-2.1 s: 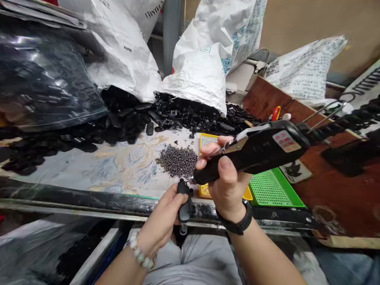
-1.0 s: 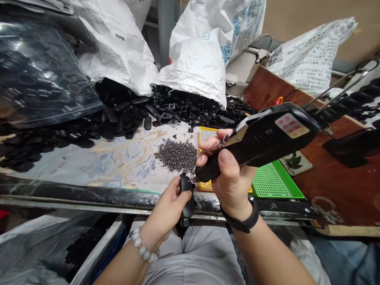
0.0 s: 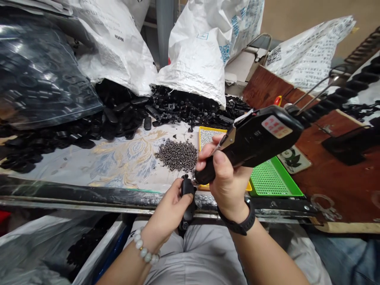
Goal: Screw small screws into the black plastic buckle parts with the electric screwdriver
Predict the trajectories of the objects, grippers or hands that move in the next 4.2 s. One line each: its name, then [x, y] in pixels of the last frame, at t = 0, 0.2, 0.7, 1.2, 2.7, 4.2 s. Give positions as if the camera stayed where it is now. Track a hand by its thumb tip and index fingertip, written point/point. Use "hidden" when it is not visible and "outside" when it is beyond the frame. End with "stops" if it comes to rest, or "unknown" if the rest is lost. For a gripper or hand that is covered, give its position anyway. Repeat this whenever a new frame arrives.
black electric screwdriver: [251, 142] [247, 148] [264, 136] [242, 145] [239, 139] [259, 139]
black plastic buckle assembly: [188, 198] [187, 198] [185, 187] [184, 182] stops
left hand: [192, 193]/[192, 189] [193, 192]/[192, 188] [188, 183]/[188, 180] [190, 186]/[189, 173] [196, 188]/[193, 172] [195, 185]/[194, 177]
right hand: [215, 150]/[215, 142] [213, 153]/[207, 154] [234, 143]/[228, 142] [223, 145]/[219, 147] [210, 147]/[203, 147] [226, 150]/[209, 150]

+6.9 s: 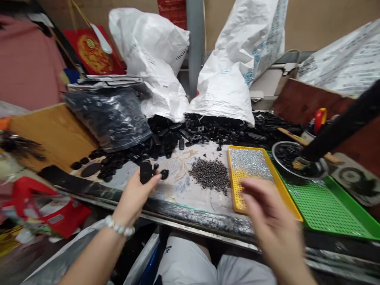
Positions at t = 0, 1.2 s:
black plastic buckle assembly: [148, 172] [219, 198]
left hand: [159, 173]/[154, 171] [220, 208]/[211, 178]
right hand: [242, 199]/[239, 185] [236, 209]/[231, 193]

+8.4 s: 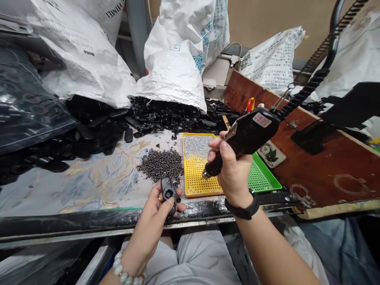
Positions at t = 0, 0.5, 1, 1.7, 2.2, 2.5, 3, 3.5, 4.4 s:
black electric screwdriver: [242, 140] [229, 148] [292, 140] [229, 123] [229, 123] [214, 135] [262, 135] [258, 136] [231, 143]
right hand: [221, 142]/[221, 136] [214, 148]/[214, 143] [278, 137]/[276, 135] [251, 173]/[234, 174] [261, 180]/[245, 177] [237, 143]/[245, 113] [260, 132]/[253, 136] [254, 134]/[247, 137] [193, 159]/[189, 142]

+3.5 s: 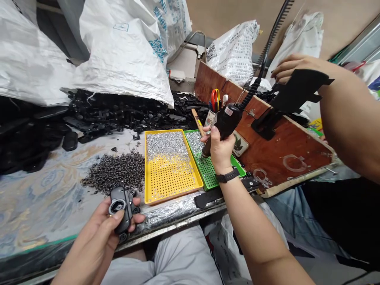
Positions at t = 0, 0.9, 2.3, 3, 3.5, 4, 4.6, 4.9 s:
black electric screwdriver: [223, 127] [177, 140] [196, 123] [203, 119] [200, 124] [206, 107] [206, 112] [206, 112]
black plastic buckle assembly: [121, 209] [118, 207] [99, 217] [76, 220] hidden hidden hidden hidden
black plastic ring nut: [117, 207] [115, 201] [97, 217] hidden hidden hidden hidden hidden
left hand: [132, 205]/[127, 197] [124, 206]/[125, 196] [69, 211]/[107, 199] [50, 216]/[70, 203] unknown
right hand: [212, 126]/[207, 130] [60, 180]/[79, 149] [161, 131]/[163, 127] [172, 128]/[175, 121] [177, 123]/[176, 113] [156, 144]/[146, 122] [132, 126]/[134, 124] [146, 114]/[141, 113]

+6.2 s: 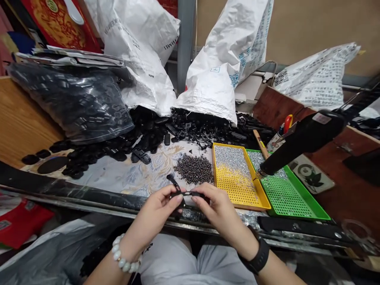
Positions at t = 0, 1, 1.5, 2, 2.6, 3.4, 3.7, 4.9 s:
black plastic bracket with ball stud: [180, 192] [174, 205] [179, 202] [184, 200] [176, 204] [155, 193] [157, 192] [162, 186]
left hand: [181, 194]/[185, 188] [175, 204]/[179, 200] [179, 203]/[181, 195] [185, 202]/[185, 191] [175, 205]/[177, 196] [157, 193]/[158, 189] [159, 193]/[160, 189] [162, 186]/[162, 181]
right hand: [196, 196]/[191, 193] [188, 179]/[186, 181] [188, 193]/[184, 193] [193, 196]/[189, 198] [178, 198]/[181, 197] [191, 178]/[188, 182] [190, 183]/[186, 185] [177, 189]/[173, 194]

